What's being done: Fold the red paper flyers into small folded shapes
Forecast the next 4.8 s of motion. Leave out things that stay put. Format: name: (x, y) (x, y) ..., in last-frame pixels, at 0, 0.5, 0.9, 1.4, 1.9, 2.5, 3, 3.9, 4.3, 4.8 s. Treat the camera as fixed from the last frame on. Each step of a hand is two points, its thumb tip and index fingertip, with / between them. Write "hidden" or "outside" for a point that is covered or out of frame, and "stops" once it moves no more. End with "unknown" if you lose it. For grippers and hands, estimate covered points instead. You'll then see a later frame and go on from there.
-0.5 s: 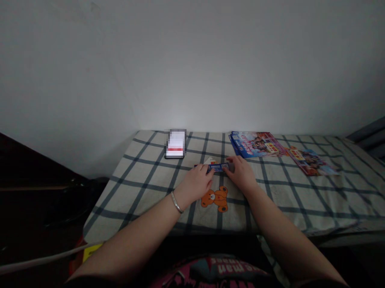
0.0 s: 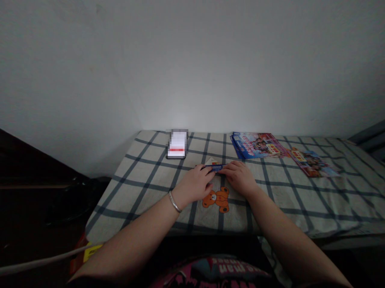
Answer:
left hand: (212, 185)/(216, 174) (211, 182)/(215, 174) (211, 181)/(216, 174) (211, 181)/(215, 175) (217, 184)/(220, 172) (205, 174)/(202, 175) (201, 172)/(205, 167) (204, 175)/(210, 166) (206, 173)/(211, 162) (201, 171)/(204, 171)
right hand: (225, 174)/(217, 173) (223, 176)/(217, 174) (228, 174)/(225, 174) (237, 168)/(235, 172) (225, 171)/(220, 167) (225, 171)/(222, 170) (227, 170)/(226, 161) (223, 173)/(220, 162) (223, 172)/(218, 167) (223, 173)/(221, 172)

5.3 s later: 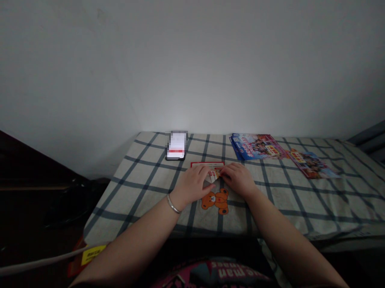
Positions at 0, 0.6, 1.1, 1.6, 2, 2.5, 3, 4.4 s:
left hand: (213, 186)/(210, 173) (211, 183)/(218, 178) (212, 187)/(218, 179) (213, 187)/(217, 180) (213, 188)/(220, 178) (214, 186)/(219, 178) (216, 186)/(220, 178) (210, 186)/(217, 180)
right hand: (222, 176)/(221, 176) (221, 176)/(219, 177) (222, 174)/(220, 174) (221, 172)/(219, 172) (221, 171)/(222, 170) (222, 169)/(225, 161) stops

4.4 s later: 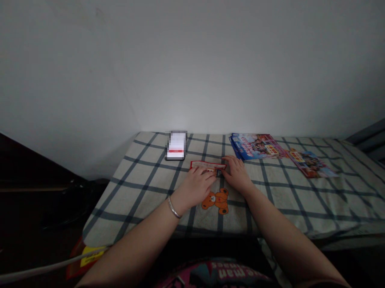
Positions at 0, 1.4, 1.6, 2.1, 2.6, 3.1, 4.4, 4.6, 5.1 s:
folded colorful paper flyer: (208, 167) (209, 172) (209, 172) (211, 173) (212, 174) (211, 173) (211, 169) (211, 170) (209, 173)
left hand: (210, 186)/(217, 180) (205, 183)/(211, 165) (206, 183)/(211, 165) (207, 183)/(210, 166) (210, 186)/(213, 170) (209, 175)/(208, 168) (206, 179)/(211, 162) (205, 180)/(211, 161) (202, 174)/(209, 163)
right hand: (224, 169)/(222, 160) (221, 171)/(218, 162) (219, 171)/(217, 162) (218, 172)/(216, 165) (219, 173)/(216, 167) (218, 176)/(214, 173) (221, 171)/(220, 168) (219, 172)/(218, 167) (217, 174)/(214, 168)

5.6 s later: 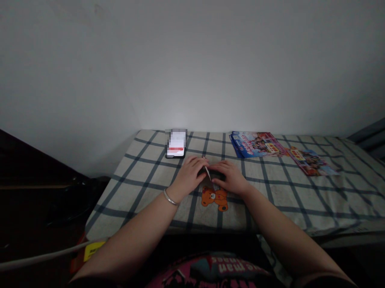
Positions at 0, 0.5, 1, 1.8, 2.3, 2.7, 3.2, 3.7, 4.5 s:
folded colorful paper flyer: (208, 175) (210, 169) (210, 169) (213, 173) (213, 172) (213, 172) (214, 171) (213, 171) (209, 167)
left hand: (204, 173)/(209, 168) (205, 171)/(202, 168) (204, 171)/(206, 163) (209, 179)/(213, 178) (209, 177)/(214, 177) (207, 177)/(211, 177) (207, 175)/(211, 175) (207, 175)/(209, 173) (202, 171)/(201, 160)
right hand: (211, 181)/(207, 169) (221, 169)/(217, 167) (220, 170)/(219, 169) (220, 174)/(219, 172) (218, 175)/(216, 175) (215, 177)/(213, 178) (219, 172)/(221, 173) (218, 173)/(216, 169) (221, 169)/(220, 170)

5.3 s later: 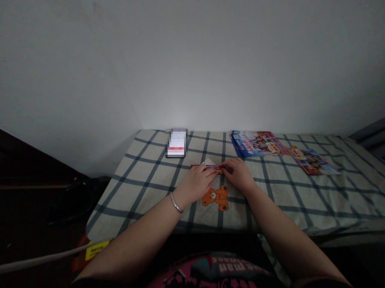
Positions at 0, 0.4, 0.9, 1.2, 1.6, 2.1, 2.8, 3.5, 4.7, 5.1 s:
folded colorful paper flyer: (209, 166) (207, 165) (207, 163) (210, 164) (214, 169) (215, 165) (217, 163) (217, 163) (219, 161) (219, 161)
left hand: (213, 182)/(218, 175) (211, 178)/(213, 173) (209, 178)/(212, 170) (212, 185)/(212, 173) (207, 176)/(213, 174) (206, 173)/(208, 172) (206, 176)/(208, 176) (205, 175)/(208, 175) (208, 182)/(215, 177) (208, 181)/(215, 176)
right hand: (224, 169)/(221, 168) (222, 170)/(217, 168) (223, 171)/(216, 167) (225, 169)/(218, 165) (221, 172)/(215, 163) (218, 171)/(213, 170) (216, 174)/(214, 172) (214, 175)/(213, 174) (219, 170)/(219, 172) (218, 170)/(218, 171)

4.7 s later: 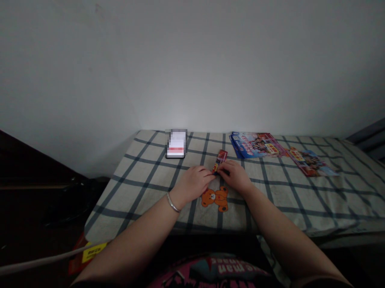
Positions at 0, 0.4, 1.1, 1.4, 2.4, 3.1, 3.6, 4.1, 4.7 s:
left hand: (207, 182)/(215, 178) (208, 182)/(214, 177) (211, 181)/(215, 177) (211, 181)/(216, 176) (212, 182)/(217, 174) (211, 183)/(216, 175) (206, 181)/(210, 178) (211, 180)/(211, 175) (211, 181)/(210, 168)
right hand: (219, 171)/(218, 173) (217, 171)/(217, 172) (217, 170)/(218, 172) (219, 169)/(217, 168) (221, 170)/(219, 152) (224, 170)/(218, 153) (225, 170)/(220, 153) (226, 167)/(224, 155) (221, 170)/(216, 160)

